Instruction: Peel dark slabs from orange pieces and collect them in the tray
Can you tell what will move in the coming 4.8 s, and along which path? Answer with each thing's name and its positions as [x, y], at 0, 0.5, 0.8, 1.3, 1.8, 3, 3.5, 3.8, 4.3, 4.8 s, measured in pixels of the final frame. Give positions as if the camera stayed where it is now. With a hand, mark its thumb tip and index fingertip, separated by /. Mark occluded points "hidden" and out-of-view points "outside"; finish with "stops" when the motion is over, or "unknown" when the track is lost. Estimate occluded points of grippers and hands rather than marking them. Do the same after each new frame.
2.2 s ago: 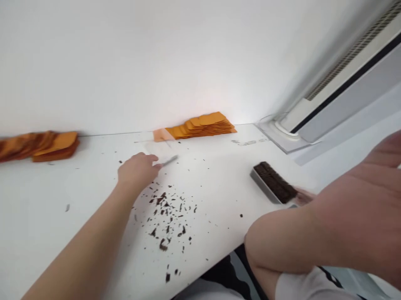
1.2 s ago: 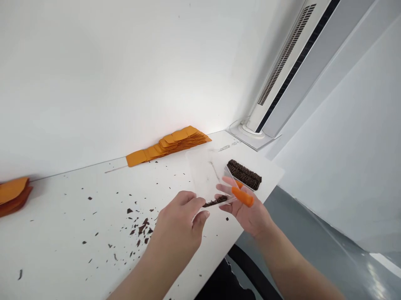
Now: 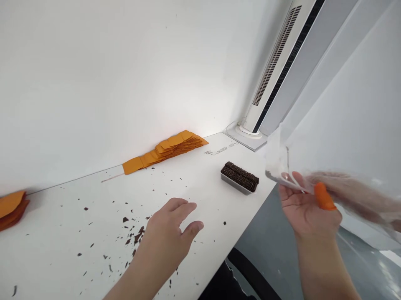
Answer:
tray of dark slabs: [239, 178] [239, 178] [236, 177] [235, 179] hidden [135, 183] stops
small orange pouch: hidden hidden hidden hidden hidden hidden hidden outside [4, 205] outside
left hand: [197, 216]/[196, 208] [189, 215]/[188, 206] [163, 215]/[157, 206] [76, 261]/[63, 254] [66, 273]/[57, 267] [80, 281]/[81, 265] outside [1, 228]/outside outside/[1, 228] outside
right hand: [318, 183]/[302, 177] [256, 187]/[273, 167] [239, 191]/[244, 166] [239, 184]/[245, 166] unknown

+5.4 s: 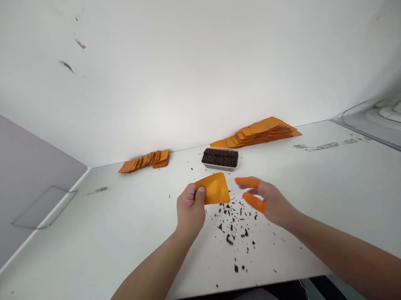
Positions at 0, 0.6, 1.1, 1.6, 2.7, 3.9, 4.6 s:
small orange pouch: [213, 189] [217, 214] [216, 212] [215, 213] [222, 218] stops
left hand: [201, 188]/[203, 196] [215, 208]/[223, 209] [216, 208]/[212, 216] [220, 213]/[211, 224] [226, 219]/[210, 226] [227, 219]/[213, 226] [228, 220]/[213, 229]
right hand: [243, 194]/[236, 182] [224, 215]/[222, 219] [222, 219]/[220, 215] [224, 224]/[220, 211] [240, 155]/[236, 149] [241, 160]/[241, 159] [238, 161]/[238, 165]

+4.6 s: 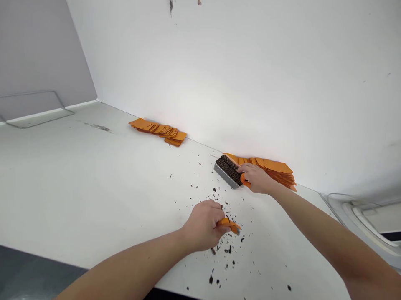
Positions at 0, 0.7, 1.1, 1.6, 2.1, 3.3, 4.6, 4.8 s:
right hand: [246, 181]/[244, 185] [245, 183]/[242, 181] [242, 183]/[242, 179] [242, 183]/[239, 176] [240, 183]/[242, 179] [240, 183]/[245, 183] stops

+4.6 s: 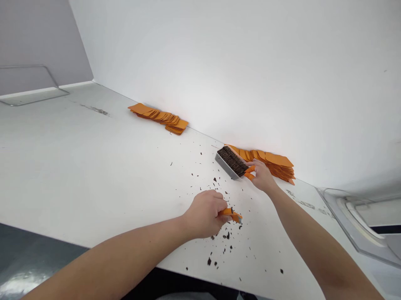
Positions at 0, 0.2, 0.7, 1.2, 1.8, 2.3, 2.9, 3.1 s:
thin dark slab: hidden hidden [245, 172] [248, 172] [251, 169] [252, 167] [255, 211] [252, 209]
right hand: [245, 173]/[245, 174] [245, 173]/[245, 175] [252, 170]/[251, 172] [256, 168]/[256, 170] [259, 168]/[259, 170] [262, 166]/[262, 168] [265, 209]/[264, 211] [262, 212]/[260, 212]

